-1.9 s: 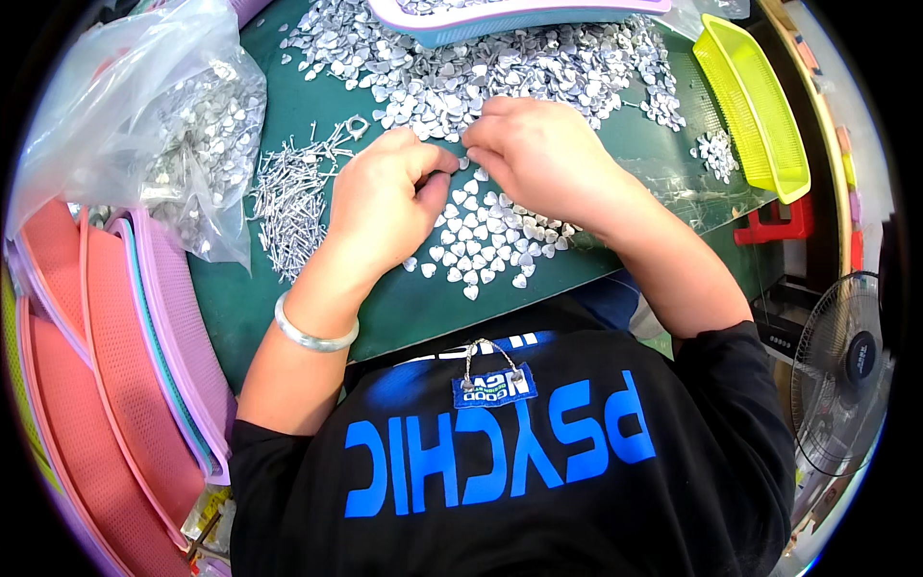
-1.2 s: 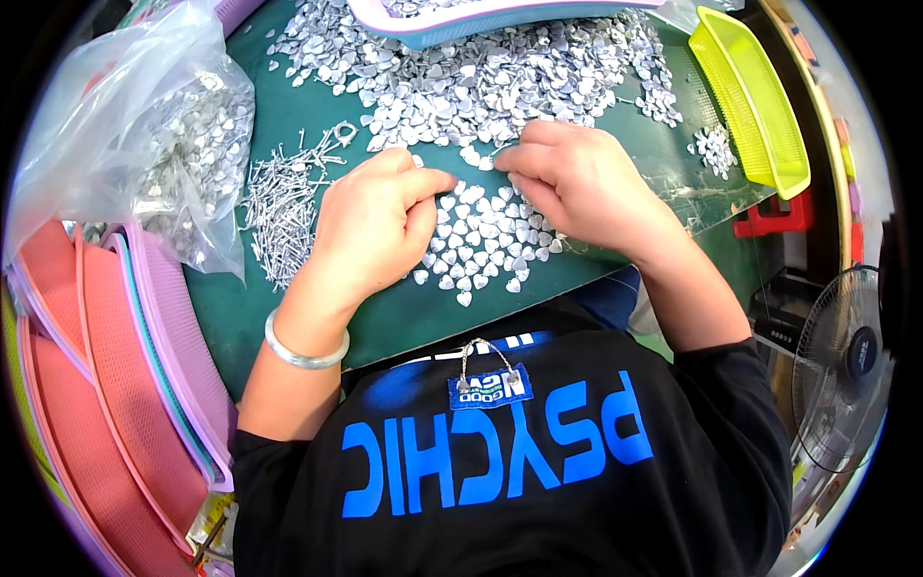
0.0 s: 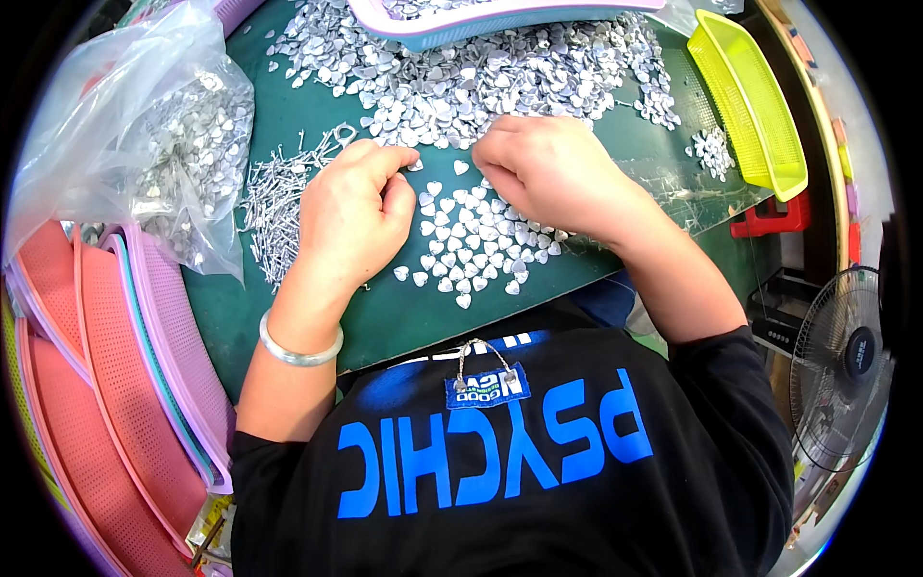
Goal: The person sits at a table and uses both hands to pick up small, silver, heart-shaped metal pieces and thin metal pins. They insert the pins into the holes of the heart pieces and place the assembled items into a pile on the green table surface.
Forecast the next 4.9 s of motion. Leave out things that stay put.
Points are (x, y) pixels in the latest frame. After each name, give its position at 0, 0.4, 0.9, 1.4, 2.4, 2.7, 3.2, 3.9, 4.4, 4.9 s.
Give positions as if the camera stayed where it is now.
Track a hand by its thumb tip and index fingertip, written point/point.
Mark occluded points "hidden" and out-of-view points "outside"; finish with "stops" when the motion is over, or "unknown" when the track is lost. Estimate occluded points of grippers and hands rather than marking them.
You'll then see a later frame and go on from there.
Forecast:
silver heart piece: (415, 164) (416, 164) (434, 182) (435, 181) (435, 181) hidden hidden hidden hidden hidden
silver heart piece: hidden hidden (451, 152) (452, 164) (440, 157) (440, 157) (440, 157) (440, 157) (433, 139) (432, 151)
left hand: (394, 180)/(409, 161) (390, 179)/(404, 163) (405, 192)/(425, 179) (412, 179)/(431, 154) (398, 147)/(415, 143) (407, 155)/(419, 150) (419, 166)/(426, 153) (404, 152)/(417, 146) (415, 156)/(426, 158) (419, 159)/(427, 160)
right hand: (495, 167)/(492, 168) (491, 178)/(476, 173) (488, 160)/(476, 155) (478, 168)/(473, 167) (465, 156)/(464, 159) (454, 164)/(462, 161) (447, 164)/(450, 158) (452, 158)/(457, 156) (439, 134)/(433, 140) (445, 143)/(433, 150)

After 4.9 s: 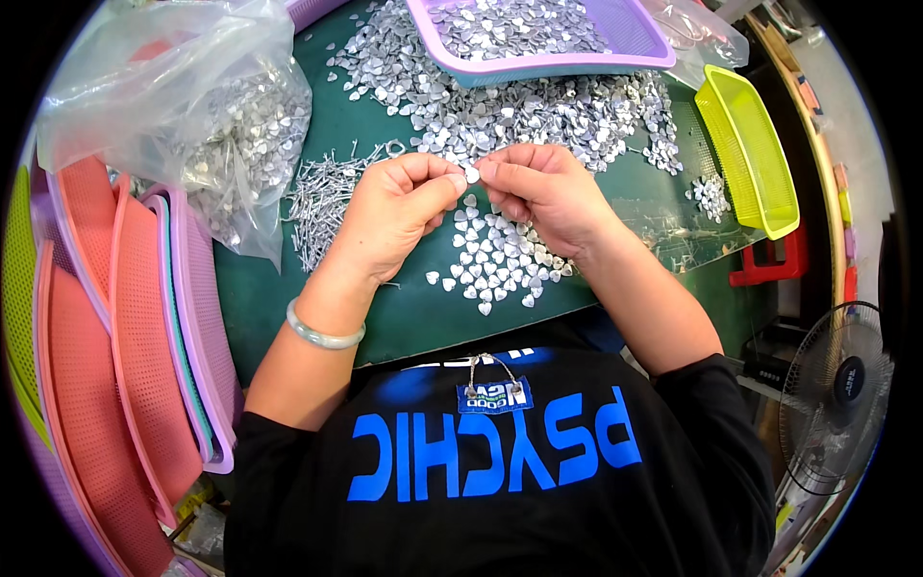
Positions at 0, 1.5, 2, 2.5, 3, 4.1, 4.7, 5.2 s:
silver heart piece: (472, 175) (453, 162) hidden hidden hidden hidden hidden hidden
thin metal pin: hidden hidden (530, 184) (530, 184) (530, 184) hidden (515, 169) (514, 164)
left hand: (462, 179)/(467, 181) (451, 161)/(465, 176) outside outside (494, 260)/(515, 206) (506, 183)/(499, 183) (501, 157)/(515, 146) (501, 136)/(518, 139)
right hand: (484, 168)/(472, 174) (478, 187)/(467, 179) (600, 171)/(591, 160) (598, 231)/(590, 212) (561, 251)/(551, 220) (551, 173)/(556, 171) (550, 161)/(550, 154) (537, 157)/(537, 149)

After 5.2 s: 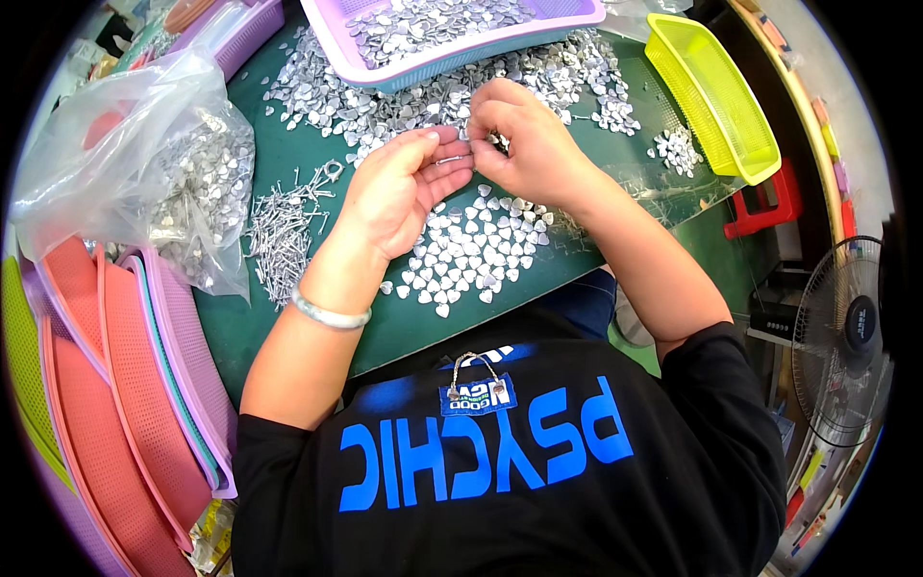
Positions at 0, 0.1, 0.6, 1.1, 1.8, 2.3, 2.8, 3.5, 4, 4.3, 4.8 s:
thin metal pin: (448, 160) (446, 162) (449, 150) (452, 138) hidden hidden hidden hidden hidden hidden hidden
left hand: (432, 134)/(454, 133) (431, 132)/(454, 132) (483, 145)/(482, 135) (442, 107)/(451, 113) (264, 185)/(275, 170) (282, 212)/(294, 192) (420, 229)/(443, 197) (479, 230)/(484, 192) (472, 216)/(481, 187) (470, 210)/(481, 181) (476, 200)/(483, 178)
right hand: (474, 147)/(473, 139) (470, 148)/(465, 137) (507, 165)/(520, 161) (478, 131)/(480, 125) (508, 164)/(503, 162) (516, 163)/(508, 157) (515, 177)/(499, 167) (523, 187)/(511, 177) (517, 184)/(515, 177) (568, 159)/(570, 154) (610, 137)/(609, 129)

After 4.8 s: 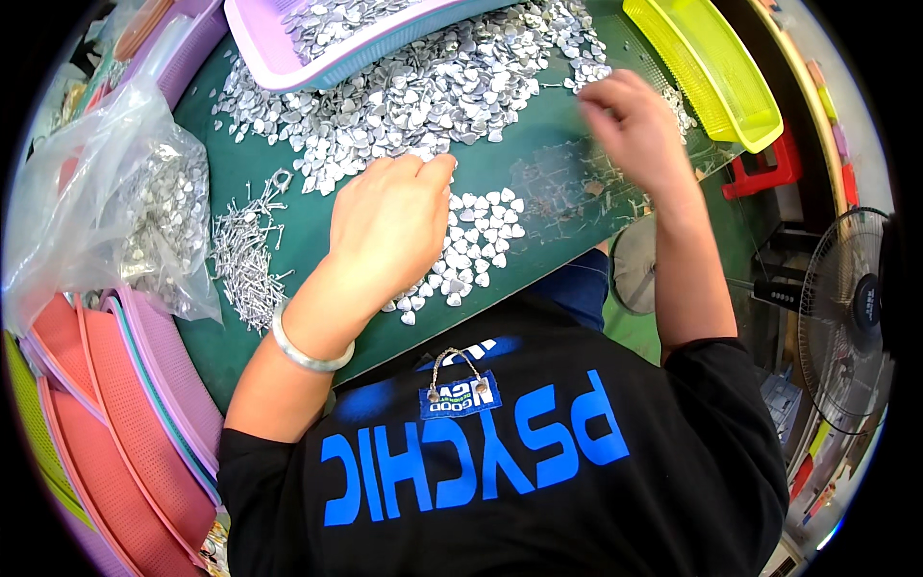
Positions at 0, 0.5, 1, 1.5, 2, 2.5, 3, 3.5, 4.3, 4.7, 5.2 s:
silver heart piece: hidden (473, 162) (474, 173) (483, 178) (484, 180) (475, 182) hidden hidden hidden hidden hidden
silver heart piece: hidden hidden hidden hidden hidden hidden hidden hidden (472, 165) (488, 170) (481, 181)
left hand: (438, 191)/(445, 164) (431, 220)/(448, 199) (421, 212)/(437, 190) (422, 212)/(438, 191) (419, 211)/(436, 189) (427, 215)/(450, 186) (433, 228)/(464, 208) (436, 219)/(456, 200) (431, 214)/(448, 188) stops
right hand: (589, 104)/(587, 96) (484, 162)/(480, 157) (487, 171)/(484, 163) (497, 178)/(496, 175) (512, 174)/(507, 165) (502, 185)/(485, 176) (504, 165)/(496, 153) (495, 180)/(497, 171) (479, 169)/(484, 161) (503, 161)/(504, 158) (501, 171)/(491, 164)

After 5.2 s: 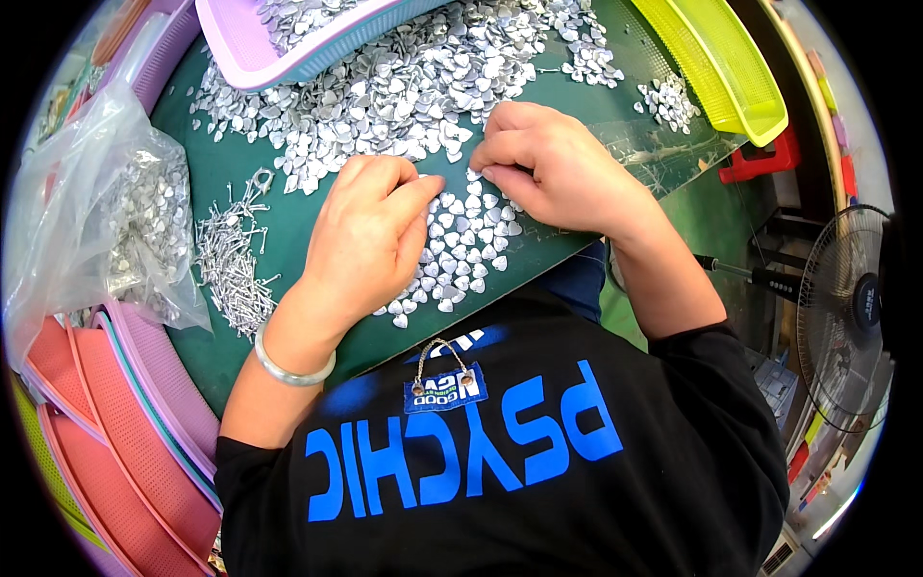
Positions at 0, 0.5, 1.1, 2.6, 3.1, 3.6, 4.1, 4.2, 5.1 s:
silver heart piece: hidden (454, 162) (455, 163) (454, 181) hidden hidden hidden hidden hidden
silver heart piece: hidden hidden hidden hidden (453, 134) (470, 151) (475, 164) (482, 168) (482, 168)
left hand: (418, 208)/(437, 184) (415, 208)/(436, 181) (430, 188)/(443, 165) (418, 194)/(439, 181) (420, 201)/(445, 185) (412, 171)/(441, 143) (414, 183)/(437, 169) (417, 176)/(433, 162) (430, 157)/(438, 140)
right hand: (494, 163)/(483, 155) (482, 151)/(477, 143) (492, 150)/(498, 152) (497, 163)/(489, 154) (485, 154)/(473, 146) (493, 141)/(479, 133) (482, 157)/(478, 152) (476, 144)/(471, 138) (478, 142)/(470, 134)

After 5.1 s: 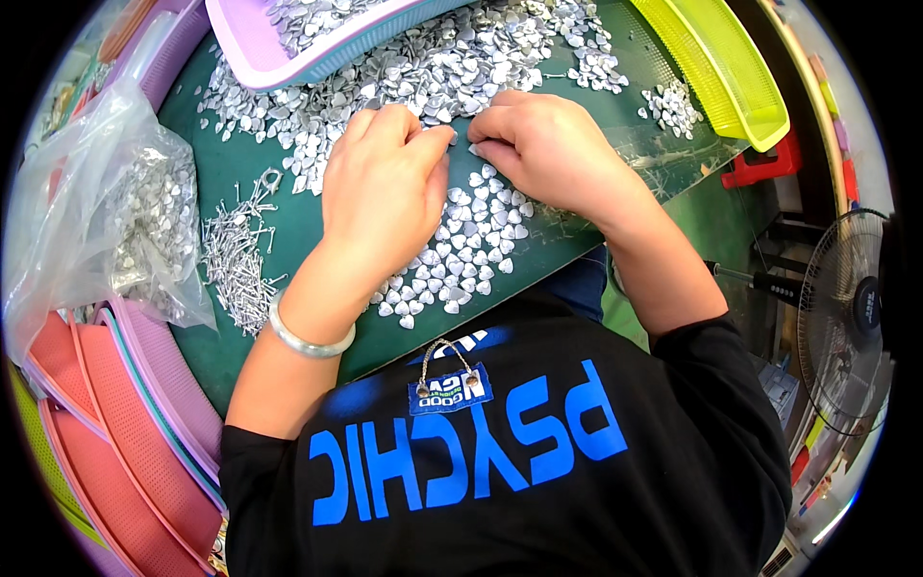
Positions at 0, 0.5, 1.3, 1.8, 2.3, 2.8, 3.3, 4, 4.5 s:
left hand: (437, 160)/(445, 143) (448, 144)/(446, 144) (394, 199)/(416, 183) (398, 182)/(406, 169) (404, 188)/(410, 178) (403, 176)/(405, 158) (407, 166)/(407, 157) (388, 167)/(386, 171) (382, 186)/(379, 182)
right hand: (485, 145)/(476, 137) (511, 140)/(501, 136) (480, 159)/(464, 157) (469, 160)/(462, 157) (467, 164)/(464, 161) (448, 168)/(442, 157) (452, 158)/(457, 159) (468, 159)/(467, 156) (450, 161)/(451, 160)

